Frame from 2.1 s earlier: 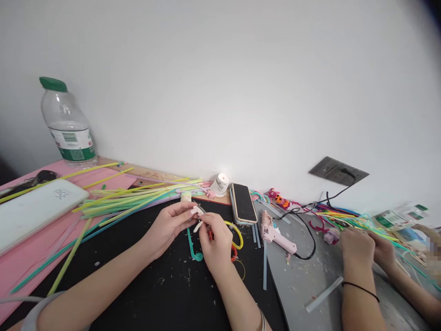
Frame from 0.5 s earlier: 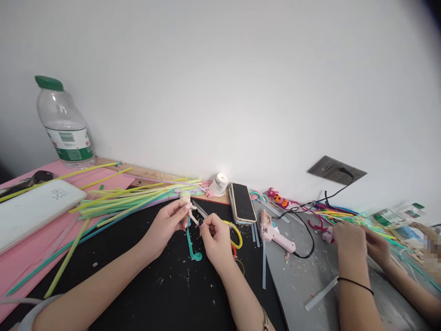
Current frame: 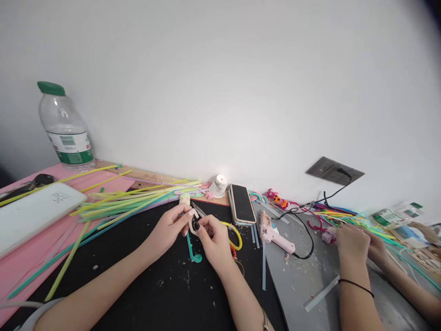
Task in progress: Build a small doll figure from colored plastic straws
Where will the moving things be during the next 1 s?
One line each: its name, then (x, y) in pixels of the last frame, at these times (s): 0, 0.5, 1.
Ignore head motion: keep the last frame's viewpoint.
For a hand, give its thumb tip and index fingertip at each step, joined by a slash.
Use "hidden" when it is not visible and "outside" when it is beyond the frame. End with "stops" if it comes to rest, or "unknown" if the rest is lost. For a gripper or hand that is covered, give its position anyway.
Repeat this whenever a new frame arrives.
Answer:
cream pipe cleaner piece: (192, 223) (198, 236) (196, 235)
left hand: (196, 211)/(193, 222) (204, 221)/(199, 233) (201, 220)/(199, 231)
right hand: (199, 226)/(199, 231) (210, 219)/(209, 230) (209, 220)/(209, 231)

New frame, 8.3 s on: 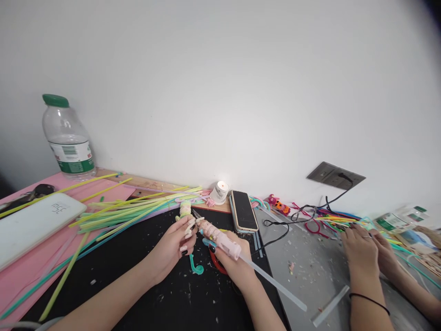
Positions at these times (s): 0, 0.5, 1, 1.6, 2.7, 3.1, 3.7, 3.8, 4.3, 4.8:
cream pipe cleaner piece: (189, 226) (188, 220) (187, 216) (191, 231) (195, 245) (193, 245) (197, 247) (197, 247) (199, 249) (202, 245)
pink hot glue gun: hidden (218, 241) (277, 227) (276, 244) (281, 248) stops
left hand: (198, 220)/(193, 230) (194, 218)/(186, 226) (190, 213)/(183, 224) (194, 217)/(191, 232) (200, 230)/(197, 243) (200, 229)/(196, 243) (204, 233)/(195, 246) stops

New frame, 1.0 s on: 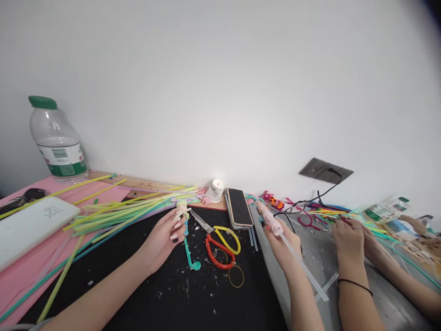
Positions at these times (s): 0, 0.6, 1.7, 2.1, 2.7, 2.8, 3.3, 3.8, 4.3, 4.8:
cream pipe cleaner piece: (183, 214) (187, 228) (191, 242) (189, 241) (193, 243) (193, 243) (195, 245) (197, 242) stops
pink hot glue gun: (270, 221) (270, 237) (274, 240) stops
left hand: (186, 211)/(179, 222) (189, 215)/(187, 230) (196, 227)/(194, 240) (196, 226)/(192, 240) (200, 230)/(191, 243) (200, 230)/(192, 243) (201, 232)/(192, 243) (200, 230)/(194, 243) stops
right hand: (271, 227)/(266, 222) (281, 241)/(273, 228) (206, 234)/(211, 243) (206, 237)/(209, 243) (210, 235)/(213, 243) (210, 234)/(213, 242) (211, 235)/(214, 243) (208, 232)/(211, 241) (206, 232)/(208, 241) (206, 233)/(206, 240)

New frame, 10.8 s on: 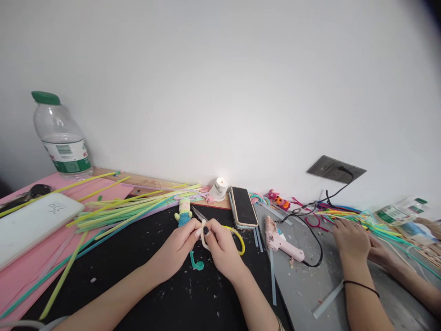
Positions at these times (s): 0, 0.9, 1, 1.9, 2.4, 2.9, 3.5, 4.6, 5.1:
left hand: (201, 228)/(197, 242) (204, 229)/(201, 243) (205, 230)/(199, 245) (204, 233)/(196, 246) (203, 230)/(196, 244) (203, 229)/(196, 243) (202, 229)/(195, 243) (203, 229)/(194, 245) (196, 223)/(184, 239)

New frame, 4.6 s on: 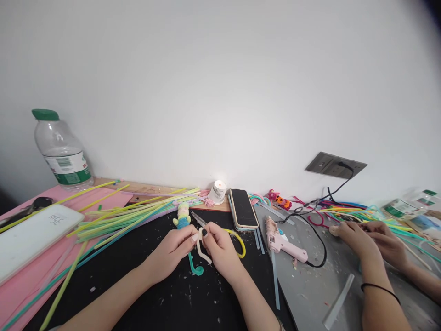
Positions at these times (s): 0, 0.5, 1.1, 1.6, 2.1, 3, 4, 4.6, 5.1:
cream pipe cleaner piece: (198, 244) (199, 244) (196, 245) (196, 247) (195, 235) (205, 221) stops
left hand: (200, 233)/(191, 250) (193, 227)/(182, 244) (198, 232)/(191, 246) (197, 234)/(191, 248) (190, 223)/(186, 236) (181, 214)/(185, 205) (182, 214)/(171, 229) (185, 220)/(173, 220) (193, 228)/(192, 213)

